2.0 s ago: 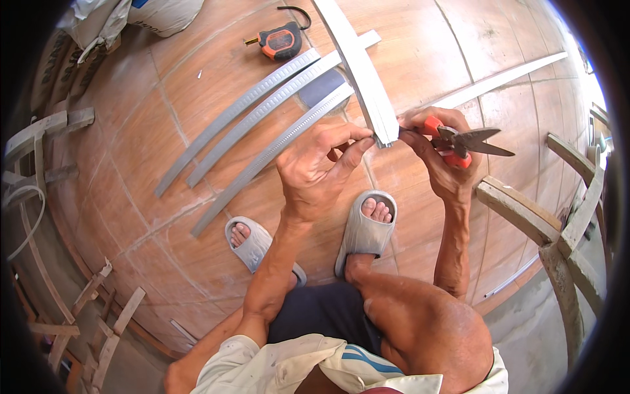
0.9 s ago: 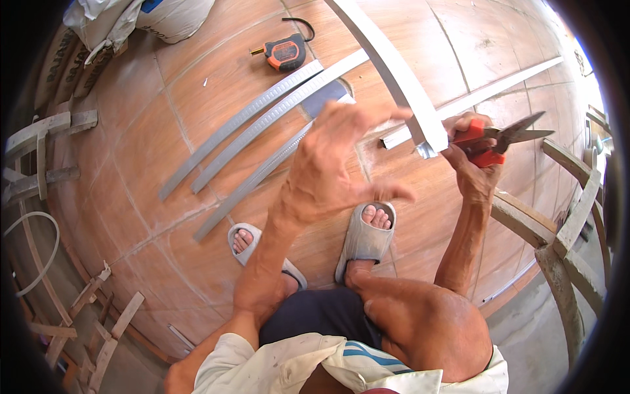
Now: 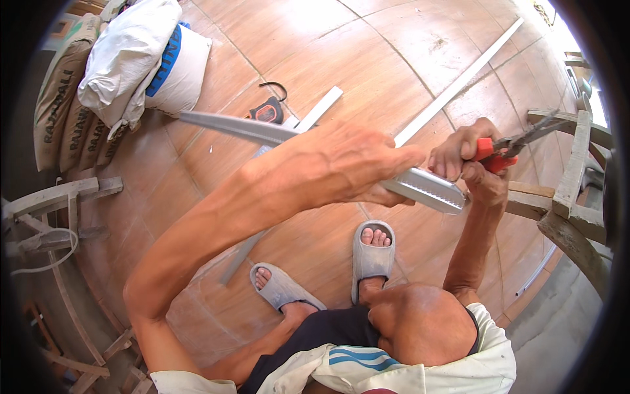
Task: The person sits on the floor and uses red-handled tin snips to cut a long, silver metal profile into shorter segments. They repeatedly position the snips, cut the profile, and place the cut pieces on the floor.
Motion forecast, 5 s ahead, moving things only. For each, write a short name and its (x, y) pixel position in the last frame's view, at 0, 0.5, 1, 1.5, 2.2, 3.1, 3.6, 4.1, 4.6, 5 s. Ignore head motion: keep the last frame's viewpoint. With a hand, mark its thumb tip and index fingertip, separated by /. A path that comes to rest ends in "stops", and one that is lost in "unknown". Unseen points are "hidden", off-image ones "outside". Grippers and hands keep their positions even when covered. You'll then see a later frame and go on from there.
red-handled tin snips: (510, 148) (390, 149) (330, 205) (320, 202) (317, 200) (304, 204) (322, 180) (311, 198) (309, 203) (338, 198)
silver metal profile with notched end: (310, 146) (224, 232) (222, 256) (210, 245) (224, 243) (244, 242) (246, 241) (247, 251) (244, 251) (223, 236)
left hand: (398, 199)/(397, 166) (297, 248)/(294, 212) (278, 271)/(266, 239) (258, 235)/(241, 208) (255, 226)/(235, 198) (258, 213)/(246, 197) (270, 214)/(256, 199) (282, 229)/(272, 208) (279, 236)/(270, 210) (268, 225)/(255, 194)
right hand: (461, 174)/(465, 147) (359, 175)/(352, 155) (315, 222)/(314, 199) (304, 211)/(309, 204) (302, 210)/(305, 205) (303, 205)/(309, 201) (314, 192)/(323, 189) (310, 209)/(318, 204) (307, 214)/(315, 207) (324, 213)/(326, 212)

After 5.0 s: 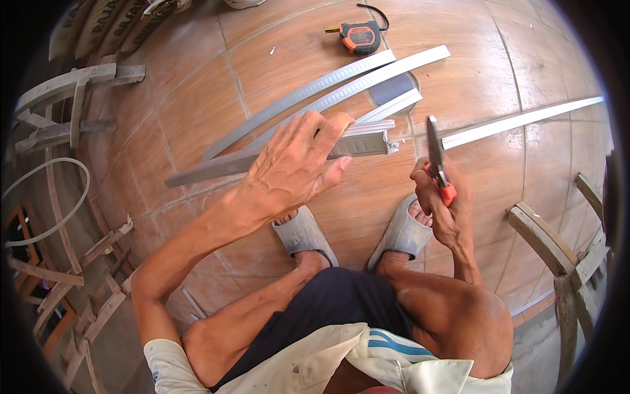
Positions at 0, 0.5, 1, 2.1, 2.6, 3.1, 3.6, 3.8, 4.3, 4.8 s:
red-handled tin snips: (438, 167) (419, 165) (417, 165) (402, 164) (455, 159) (430, 174) (423, 164) (420, 154) (439, 143) (464, 155)
silver metal profile with notched end: (281, 158) (294, 167) (303, 167) (296, 167) (293, 176) (288, 186) (291, 170) (296, 155) (319, 178) (333, 180)
left hand: (343, 162)/(349, 119) (331, 162)/(343, 106) (336, 156)/(340, 104) (354, 164)/(354, 116) (368, 177)/(364, 138) (365, 200)/(366, 162) (354, 215)/(367, 181) (347, 221)/(371, 189) (350, 216)/(365, 188) (373, 162)/(373, 179)
right hand: (417, 176)/(418, 176) (401, 184)/(400, 193) (390, 186)/(393, 196) (399, 178)/(396, 180) (431, 158)/(437, 139) (406, 185)/(405, 148) (401, 188)/(396, 166) (399, 198)/(392, 178) (403, 191)/(400, 167) (401, 171)/(415, 139)

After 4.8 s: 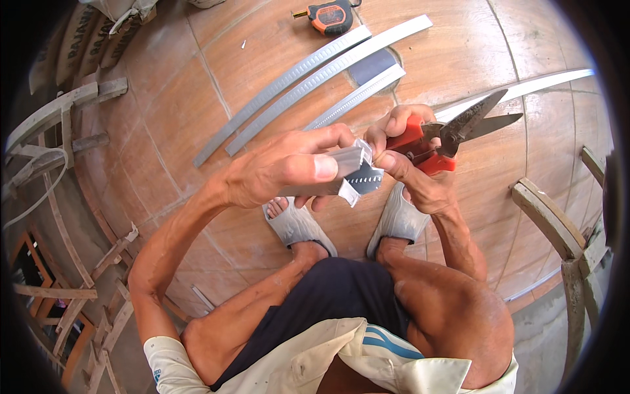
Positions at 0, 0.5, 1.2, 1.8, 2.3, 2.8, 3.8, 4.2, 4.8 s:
red-handled tin snips: (448, 136) (410, 102) (379, 146) (382, 164) (393, 171) (398, 170) (403, 149) (402, 157) (405, 163)
silver metal profile with notched end: (300, 177) (293, 159) (270, 193) (282, 183) (294, 181) (298, 175) (310, 160) (304, 164) (303, 190)
left hand: (336, 156)/(348, 169) (340, 175)/(337, 132) (336, 134)/(333, 120) (346, 176)/(343, 144) (351, 194)/(345, 142) (353, 184)/(348, 134) (357, 157)/(355, 135) (351, 154)/(339, 126) (366, 160)/(368, 143)
right hand: (377, 159)/(389, 122) (386, 137)/(383, 114) (372, 169)/(364, 148) (374, 184)/(370, 166) (380, 185)/(372, 159) (385, 182)/(375, 157) (383, 166)/(383, 158) (391, 174)/(389, 158) (394, 181)/(390, 166)

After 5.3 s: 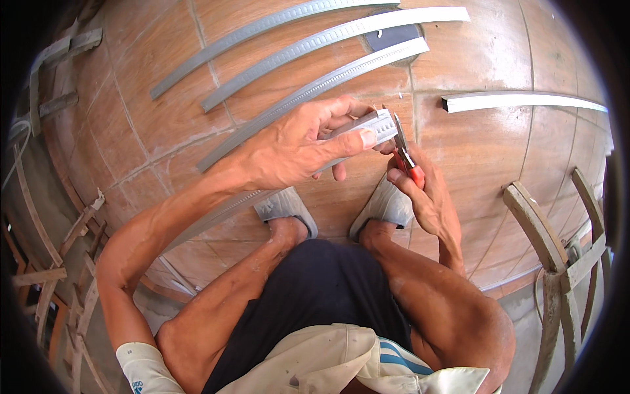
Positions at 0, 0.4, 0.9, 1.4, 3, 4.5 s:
red-handled tin snips: (405, 154) (399, 151) (403, 147) (400, 145) (481, 122) (481, 152)
silver metal profile with notched end: (290, 172) (293, 165) (296, 164) (293, 165) (170, 43) (177, 32)
long silver metal profile: (328, 36) (328, 36) (328, 36) (328, 36) (328, 36) (436, 37)
left hand: (374, 140)/(374, 122) (376, 144)/(370, 123) (382, 140)/(376, 117) (381, 137)/(374, 115) (287, 27)/(284, 2) (417, 29)/(453, 39)
right hand: (393, 172)/(389, 153) (392, 170)/(391, 158) (395, 169)/(392, 158) (394, 166)/(394, 154) (466, 119)/(468, 109) (449, 165)/(463, 149)

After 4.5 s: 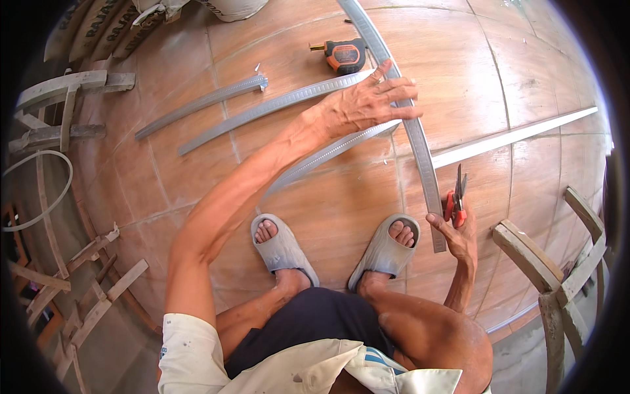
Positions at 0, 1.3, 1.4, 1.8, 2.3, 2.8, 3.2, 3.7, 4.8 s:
red-handled tin snips: (457, 199) (520, 227) (518, 226) (471, 200) (424, 220) (422, 220) (421, 220) (425, 220) (414, 219)
long silver metal profile: (406, 106) (471, 96) (470, 89) (421, 74) (411, 109) (398, 116) (392, 120) (404, 123) (392, 123)
left hand: (390, 102)/(418, 106) (415, 86)/(394, 59) (426, 89)/(399, 61) (416, 98)/(435, 108) (385, 102)/(426, 132) (370, 104)/(425, 133) (380, 108)/(420, 134) (388, 102)/(413, 116) (365, 105)/(406, 125)
right hand: (428, 215)/(441, 199) (525, 209)/(520, 193) (526, 210)/(521, 193) (436, 200)/(451, 184) (410, 229)/(410, 228) (407, 228)/(409, 227) (407, 229)/(409, 229) (409, 232)/(409, 234) (400, 228)/(404, 235)

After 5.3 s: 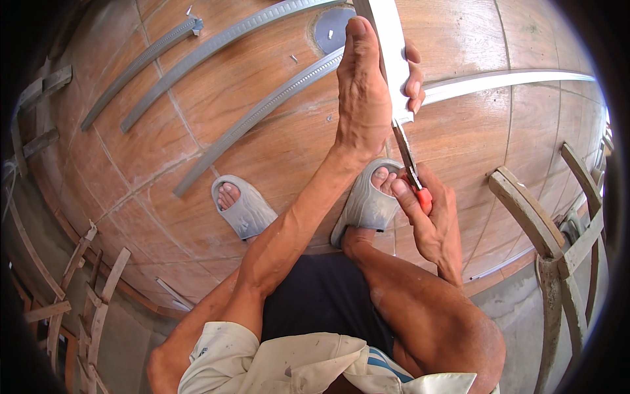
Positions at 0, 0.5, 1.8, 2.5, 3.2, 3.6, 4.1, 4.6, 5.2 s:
red-handled tin snips: (411, 169) (412, 171) (411, 171) (427, 177) (435, 184) (436, 178) stops
left hand: (352, 22)/(408, 55) (343, 30)/(404, 63) (347, 33)/(402, 53) (384, 40)/(402, 48) (399, 50)/(411, 53) (382, 55)/(403, 49) (383, 57)/(400, 50) (382, 58)/(409, 59) (394, 56)/(408, 59)
right hand: (395, 182)/(399, 185) (397, 182)/(402, 184) (402, 181)/(401, 181) (413, 183)/(414, 184) (420, 184)/(421, 184) (421, 183)/(421, 182) (420, 184)/(420, 183) (423, 182)/(423, 182) (424, 181)/(425, 184)

